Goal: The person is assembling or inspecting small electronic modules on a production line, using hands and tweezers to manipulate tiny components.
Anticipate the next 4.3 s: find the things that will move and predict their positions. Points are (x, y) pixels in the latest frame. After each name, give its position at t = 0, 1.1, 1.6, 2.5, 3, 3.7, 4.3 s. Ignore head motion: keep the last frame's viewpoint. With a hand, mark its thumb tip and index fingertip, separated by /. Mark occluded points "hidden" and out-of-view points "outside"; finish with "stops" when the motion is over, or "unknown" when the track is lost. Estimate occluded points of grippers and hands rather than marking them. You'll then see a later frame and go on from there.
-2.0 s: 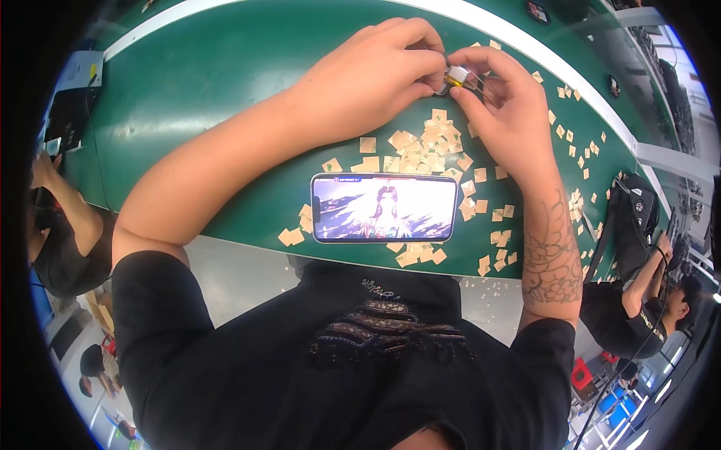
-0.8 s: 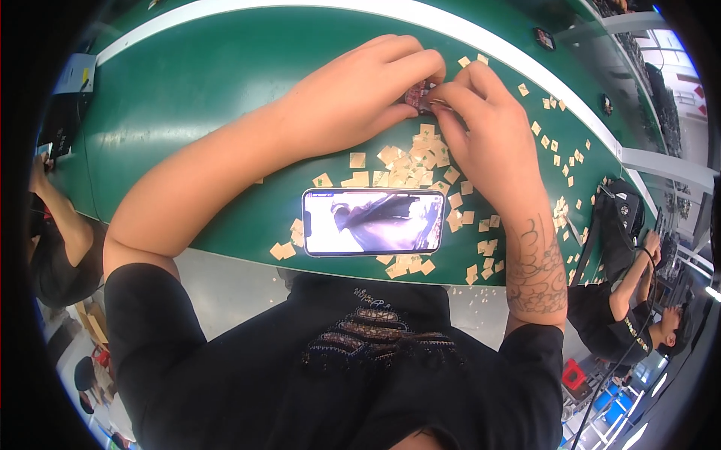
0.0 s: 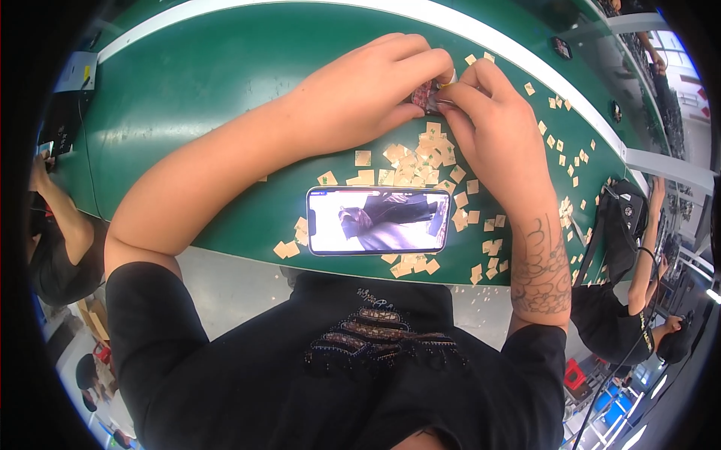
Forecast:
metal tweezers: (446, 102) (471, 100) (477, 104) (469, 100) (464, 101) stops
left hand: (411, 108)/(438, 78) (409, 110)/(432, 83) (410, 109)/(424, 93) (408, 110)/(419, 93) (411, 106)/(425, 92) (410, 110)/(430, 81) (410, 111)/(430, 83)
right hand: (449, 111)/(451, 102) (457, 100)/(456, 86) (457, 103)/(453, 90) (451, 100)/(449, 83) (446, 97)/(443, 79) (441, 103)/(442, 87) (447, 101)/(442, 85)

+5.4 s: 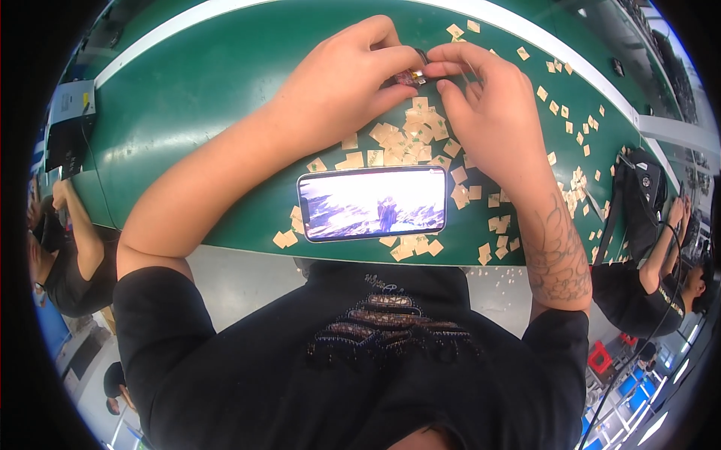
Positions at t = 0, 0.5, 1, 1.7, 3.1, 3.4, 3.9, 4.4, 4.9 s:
small black electronic module with silver battery: (412, 74) (418, 67) (452, 5) (570, 7) stops
small black electronic module with silver battery: hidden hidden hidden outside (399, 71) (399, 73) (407, 82) (404, 81) (400, 83)
metal tweezers: hidden (465, 61) (487, 25) hidden (442, 75) (428, 82) (442, 69) (447, 63) (456, 76)
left hand: (401, 91)/(415, 66) (397, 80)/(415, 62) outside outside (377, 88)/(415, 38) (382, 88)/(417, 40) (391, 98)/(416, 35) (392, 99)/(408, 43) (385, 103)/(401, 56)
right hand: (448, 80)/(438, 61) (440, 63)/(440, 50) (469, 33)/(474, 27) (484, 34)/(475, 26) (444, 80)/(443, 73) (436, 86)/(433, 75) (431, 84)/(422, 56) (427, 71)/(420, 55) (439, 85)/(427, 77)

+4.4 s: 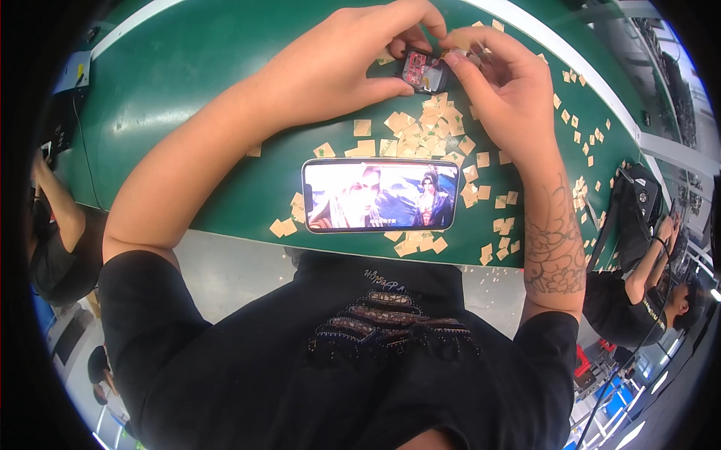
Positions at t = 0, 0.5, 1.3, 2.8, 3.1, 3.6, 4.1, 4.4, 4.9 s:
small black electronic module with silver battery: (424, 71) (421, 72) (430, 74) (419, 71) (424, 71) (420, 72) (437, 70) (445, 67) (450, 38)
metal tweezers: (471, 58) (479, 73) (479, 71) (459, 68) (467, 83) (453, 66) (482, 70) (489, 69) (496, 47)
left hand: (411, 88)/(436, 33) (402, 91)/(427, 44) (402, 88)/(421, 71) (404, 86)/(424, 51) (402, 89)/(423, 54) (402, 89)/(429, 52) (402, 91)/(437, 52) (408, 83)/(429, 46) (417, 42)/(423, 23)
right hand: (450, 64)/(444, 47) (460, 79)/(450, 70) (459, 77)/(451, 56) (435, 74)/(434, 64) (442, 86)/(442, 74) (438, 85)/(442, 76) (450, 81)/(449, 63) (443, 76)/(443, 63) (459, 54)/(465, 43)

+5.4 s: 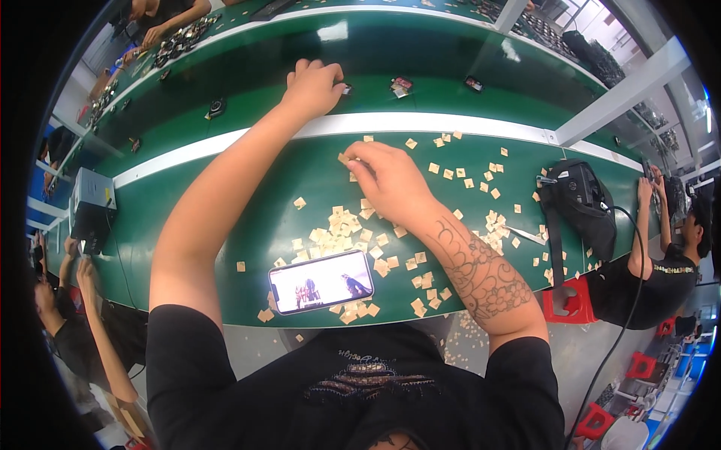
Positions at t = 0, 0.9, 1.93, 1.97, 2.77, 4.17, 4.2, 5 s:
small black electronic module with silver battery: (342, 89) (415, 97) stops
small black electronic module with silver battery: (401, 85) (333, 179) (328, 194) (328, 195) (329, 195) (312, 193) (313, 191) (340, 100)
metal tweezers: hidden hidden (354, 193) (355, 194) (362, 181) (356, 175) (358, 175) hidden
left hand: (343, 88)/(342, 78) (338, 197)/(339, 164) (319, 212)/(320, 178) (318, 213)/(320, 178) (316, 213)/(321, 198) (320, 210)/(318, 181) (320, 210)/(319, 179) (325, 93)/(333, 68)
right hand: (353, 165)/(350, 159) (358, 165)/(349, 163) (346, 198)/(336, 178) (345, 200)/(334, 180) (349, 190)/(341, 176) (341, 184)/(340, 172) (340, 186)/(339, 174) (365, 145)/(365, 145)

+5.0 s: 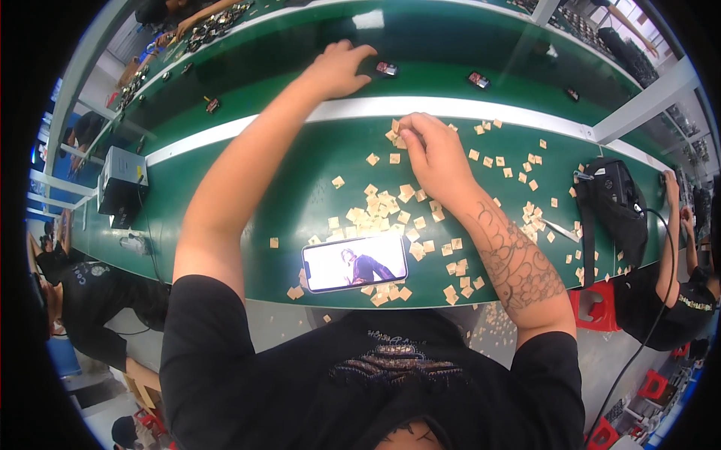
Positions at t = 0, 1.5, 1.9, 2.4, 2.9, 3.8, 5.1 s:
left hand: (365, 77)/(372, 53) (360, 180)/(373, 137) (367, 188)/(378, 143) (368, 187)/(373, 140) (357, 184)/(370, 137) (361, 186)/(369, 143) (362, 193)/(362, 178)
right hand: (407, 129)/(406, 129) (388, 168)/(384, 156) (392, 174)/(379, 156) (389, 169)/(386, 154) (396, 177)/(397, 175) (391, 168)/(384, 160) (379, 169)/(374, 158)

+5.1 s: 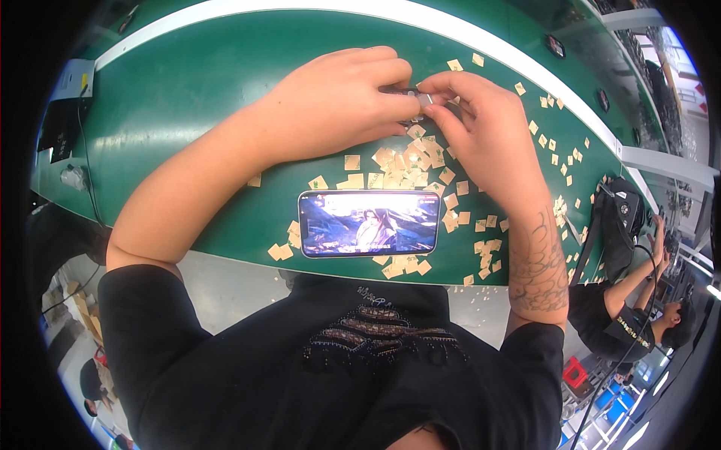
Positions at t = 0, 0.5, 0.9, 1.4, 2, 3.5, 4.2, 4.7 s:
small black electronic module with silver battery: (412, 105) (407, 114) (406, 114) (408, 114) (421, 110) outside stops
small black electronic module with silver battery: hidden hidden hidden hidden hidden outside (404, 99) (413, 111)
metal tweezers: (454, 102) hidden hidden hidden hidden hidden (421, 105) (433, 111)
left hand: (392, 127)/(402, 109) (392, 127)/(409, 101) (393, 125)/(412, 96) (391, 126)/(413, 94) (395, 120)/(412, 105) outside (391, 121)/(434, 57) (403, 124)/(444, 49)
right hand: (430, 104)/(426, 89) (424, 113)/(424, 94) (424, 112)/(423, 97) (435, 120)/(428, 102) (431, 106)/(435, 85) (472, 75)/(461, 56) (434, 115)/(436, 106) (411, 115)/(410, 92)

